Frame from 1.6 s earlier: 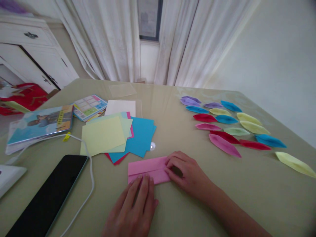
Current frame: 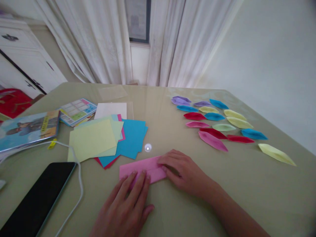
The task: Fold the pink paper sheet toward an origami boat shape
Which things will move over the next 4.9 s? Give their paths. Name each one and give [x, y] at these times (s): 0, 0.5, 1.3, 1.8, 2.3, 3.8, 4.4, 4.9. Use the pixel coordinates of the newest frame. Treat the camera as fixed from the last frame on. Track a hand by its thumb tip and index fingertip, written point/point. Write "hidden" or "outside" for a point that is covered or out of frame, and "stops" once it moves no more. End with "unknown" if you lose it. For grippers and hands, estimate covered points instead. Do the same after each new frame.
left hand: [149, 201]/[151, 179] [148, 200]/[151, 179] [147, 198]/[151, 178] [149, 197]/[154, 177] [157, 197]/[156, 174] [152, 174]/[161, 156] [142, 166]/[150, 149] unknown
right hand: [164, 169]/[156, 167] [167, 163]/[159, 165] [171, 162]/[159, 162] [170, 163]/[160, 161] [162, 169]/[157, 166] [165, 193]/[163, 167] [147, 160]/[144, 144] [146, 161]/[145, 144]

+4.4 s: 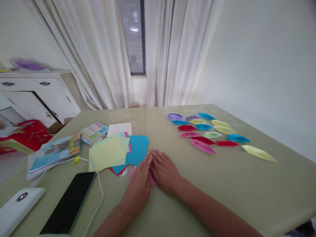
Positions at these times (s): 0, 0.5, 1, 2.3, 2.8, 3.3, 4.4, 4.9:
pink paper sheet: [150, 176] [145, 180] [145, 180] [152, 183] [150, 175] [150, 175] [170, 154] [131, 176]
right hand: [151, 168]/[148, 154] [150, 169]/[148, 154] [150, 169]/[148, 154] [155, 160]/[155, 163] [155, 160]/[152, 166] [157, 166]/[154, 162] [179, 138]/[176, 142] [142, 180]/[146, 189]

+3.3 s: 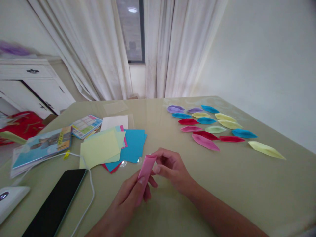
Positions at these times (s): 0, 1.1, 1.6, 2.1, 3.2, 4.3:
pink paper sheet: [145, 176] [169, 152] [123, 176] [127, 176] [135, 163] [143, 163]
left hand: [145, 177]/[153, 181] [159, 189]/[162, 203] [130, 165]/[140, 166] [88, 153]/[101, 157] [141, 168]/[141, 166] [138, 177]/[154, 170]
right hand: [153, 167]/[150, 160] [180, 133]/[176, 138] [135, 182]/[141, 190] [138, 177]/[143, 188] [145, 173]/[143, 161] [162, 167]/[152, 168]

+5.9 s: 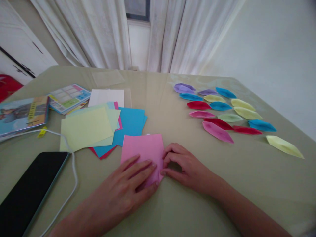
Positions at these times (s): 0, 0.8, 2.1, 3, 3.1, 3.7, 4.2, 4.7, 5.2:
left hand: [142, 186]/[160, 182] [143, 183]/[163, 182] [142, 185]/[162, 187] [141, 186]/[158, 189] [140, 186]/[158, 188] [141, 188]/[157, 190] [142, 187]/[157, 190] [142, 187]/[161, 186] [144, 189]/[161, 186]
right hand: [162, 171]/[164, 170] [161, 170]/[164, 169] [164, 174]/[164, 172] [161, 170]/[164, 171] [161, 170]/[164, 171] [161, 169]/[164, 171] [161, 169]/[165, 171] [162, 170]/[164, 172] [162, 168]/[164, 163]

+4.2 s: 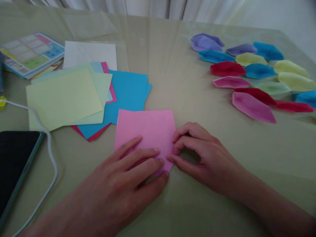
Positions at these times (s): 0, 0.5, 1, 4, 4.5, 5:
left hand: [147, 178]/[166, 180] [147, 177]/[172, 175] [150, 179]/[171, 175] unknown
right hand: [171, 154]/[176, 157] [172, 155]/[176, 158] [172, 153]/[176, 146] [179, 148]/[174, 146] [178, 148]/[174, 147] [177, 148]/[169, 147]

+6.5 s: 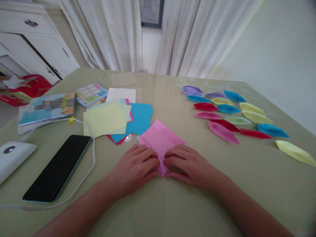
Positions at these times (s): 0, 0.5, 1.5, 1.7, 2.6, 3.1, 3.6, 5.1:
left hand: [159, 169]/[159, 166] [158, 168]/[159, 165] [160, 165]/[159, 166] [159, 165]/[158, 164] [155, 175]/[161, 171] [155, 176]/[161, 172] [150, 177]/[162, 170] [152, 176]/[156, 173]
right hand: [166, 175]/[165, 166] [165, 171]/[166, 165] [171, 170]/[167, 169] [170, 170]/[165, 169] [172, 176]/[171, 175] [172, 176]/[169, 172] [172, 176]/[169, 174] [171, 176]/[167, 172]

